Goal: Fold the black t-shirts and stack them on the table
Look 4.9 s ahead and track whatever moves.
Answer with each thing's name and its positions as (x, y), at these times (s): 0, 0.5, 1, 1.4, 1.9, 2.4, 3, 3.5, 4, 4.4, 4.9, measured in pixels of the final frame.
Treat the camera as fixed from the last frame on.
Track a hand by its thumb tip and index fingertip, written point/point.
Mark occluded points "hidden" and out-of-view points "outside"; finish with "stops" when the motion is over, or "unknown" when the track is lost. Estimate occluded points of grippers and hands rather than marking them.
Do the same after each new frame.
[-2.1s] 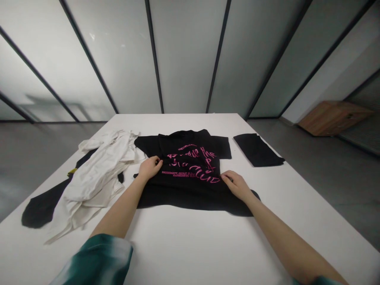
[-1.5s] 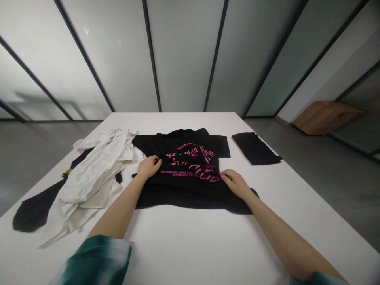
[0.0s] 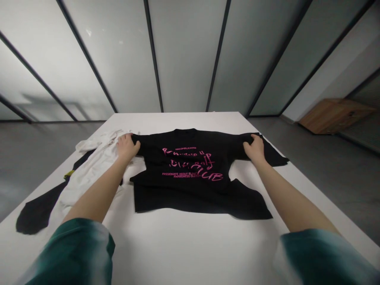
left hand: (139, 143)/(133, 137) (167, 167)/(168, 162) (165, 172)/(169, 167) (162, 169)/(167, 171) (170, 169)/(169, 173) (177, 164)/(176, 164) stops
right hand: (244, 144)/(246, 138) (220, 166)/(218, 160) (213, 178)/(212, 172) (218, 172)/(216, 174) (216, 181)/(216, 183) (250, 145)/(255, 146) (255, 137)/(254, 139) (246, 138)/(246, 139) (251, 135)/(251, 130) (217, 140)/(211, 133) (233, 146)/(227, 144)

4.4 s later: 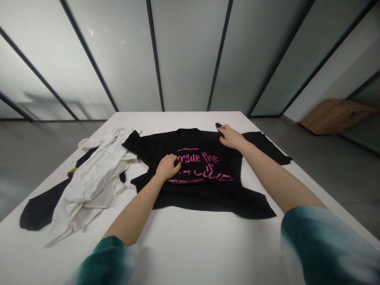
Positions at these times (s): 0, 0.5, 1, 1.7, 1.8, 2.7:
right hand: (219, 139)/(214, 132) (236, 145)/(230, 143) (222, 151)/(219, 151) (211, 145)/(215, 137) (211, 142)/(216, 134) (208, 154)/(209, 145)

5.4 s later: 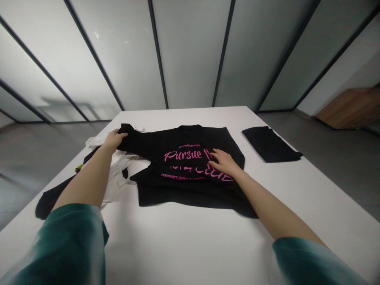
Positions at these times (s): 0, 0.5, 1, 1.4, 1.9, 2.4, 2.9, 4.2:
left hand: (129, 135)/(126, 133) (159, 132)/(160, 131) (168, 151)/(169, 144) (153, 156)/(149, 151) (150, 157)/(146, 156) (152, 157)/(152, 152) (169, 156)/(172, 154) unknown

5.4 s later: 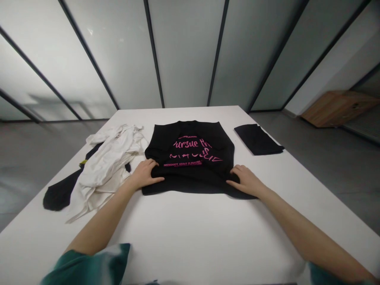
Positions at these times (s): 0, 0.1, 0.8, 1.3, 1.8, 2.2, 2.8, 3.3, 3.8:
black t-shirt with pink lettering: (191, 158) (192, 158) (193, 158) (194, 163) (194, 136) (191, 145) (191, 144) (191, 145) (193, 156)
left hand: (164, 178)/(159, 168) (163, 177)/(160, 165) (163, 188)/(163, 167) (143, 180)/(154, 179) (142, 111)/(142, 110) (152, 150)/(146, 148) (144, 149)/(143, 151) (147, 153)/(143, 159) (145, 170)/(140, 170)
right hand: (226, 180)/(229, 177) (229, 171)/(232, 172) (245, 182)/(248, 182) (266, 183)/(263, 185) (243, 112)/(240, 107) (230, 149)/(233, 143) (239, 149)/(238, 150) (237, 150)/(238, 147) (250, 172)/(247, 168)

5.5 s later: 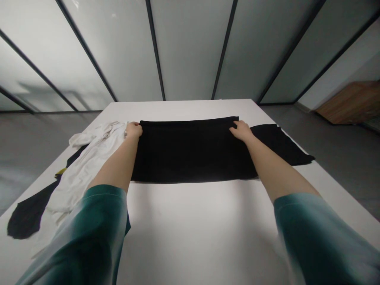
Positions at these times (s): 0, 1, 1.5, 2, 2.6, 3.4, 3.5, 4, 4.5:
black t-shirt with pink lettering: (192, 152) (195, 154) (196, 154) (195, 156) (194, 154) (193, 156) (193, 159) (196, 164) (195, 164)
right hand: (229, 128)/(232, 122) (255, 169)/(257, 170) (267, 165)/(269, 166) (262, 170)/(260, 160) (241, 178)/(238, 164) (255, 153)/(249, 149) (255, 145)/(250, 140) (246, 162)/(246, 158) (236, 185)/(235, 184)

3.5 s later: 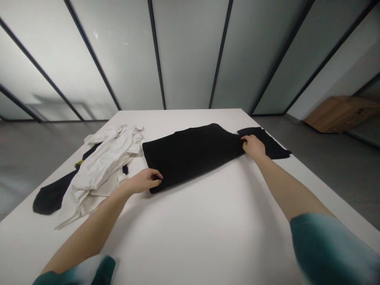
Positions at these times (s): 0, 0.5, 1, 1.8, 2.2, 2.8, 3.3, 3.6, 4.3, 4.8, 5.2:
black t-shirt with pink lettering: (191, 154) (194, 159) (193, 162) (194, 162) (203, 162) (204, 116) (199, 148) (198, 154) stops
left hand: (161, 183)/(164, 182) (171, 143)/(171, 140) (186, 135)/(182, 132) (186, 135)/(184, 134) (177, 119)/(175, 115) (171, 107)/(170, 103) (171, 158)/(169, 156) (169, 162)/(169, 154) (176, 144)/(175, 138) (173, 151)/(169, 148) (169, 163)/(169, 152)
right hand: (244, 144)/(240, 140) (235, 156)/(236, 154) (227, 173)/(226, 172) (215, 164)/(218, 168) (248, 143)/(247, 145) (244, 126)/(245, 130) (231, 166)/(229, 159) (232, 167)/(231, 157) (219, 140)/(217, 137) (226, 149)/(228, 145) (230, 167)/(229, 155)

